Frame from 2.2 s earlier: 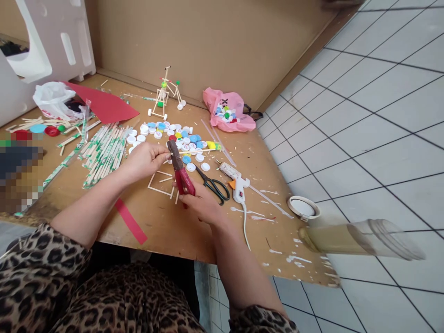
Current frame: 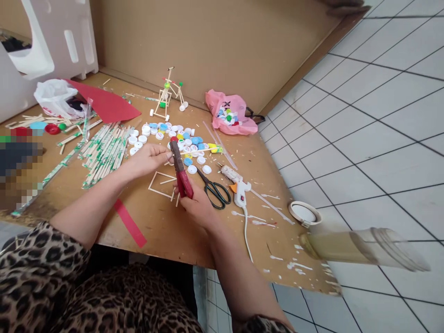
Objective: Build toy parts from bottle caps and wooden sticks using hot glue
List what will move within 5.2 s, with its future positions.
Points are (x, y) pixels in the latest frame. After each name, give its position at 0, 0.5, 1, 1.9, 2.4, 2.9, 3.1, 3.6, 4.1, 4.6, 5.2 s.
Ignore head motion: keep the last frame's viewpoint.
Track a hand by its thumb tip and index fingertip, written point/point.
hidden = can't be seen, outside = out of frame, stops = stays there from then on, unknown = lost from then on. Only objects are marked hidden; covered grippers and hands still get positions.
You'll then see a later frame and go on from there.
right hand: (180, 200)/(171, 174) (180, 200)/(171, 174) (182, 192)/(178, 189) (186, 202)/(177, 184) (184, 200)/(176, 185) (183, 194)/(178, 187) (182, 194)/(177, 187) (179, 196)/(173, 175) stops

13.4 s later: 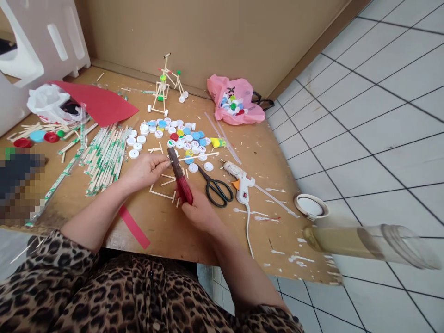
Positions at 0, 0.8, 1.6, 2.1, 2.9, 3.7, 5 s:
right hand: (183, 207)/(169, 182) (185, 209)/(168, 182) (182, 206)/(170, 179) (182, 208)/(170, 174) stops

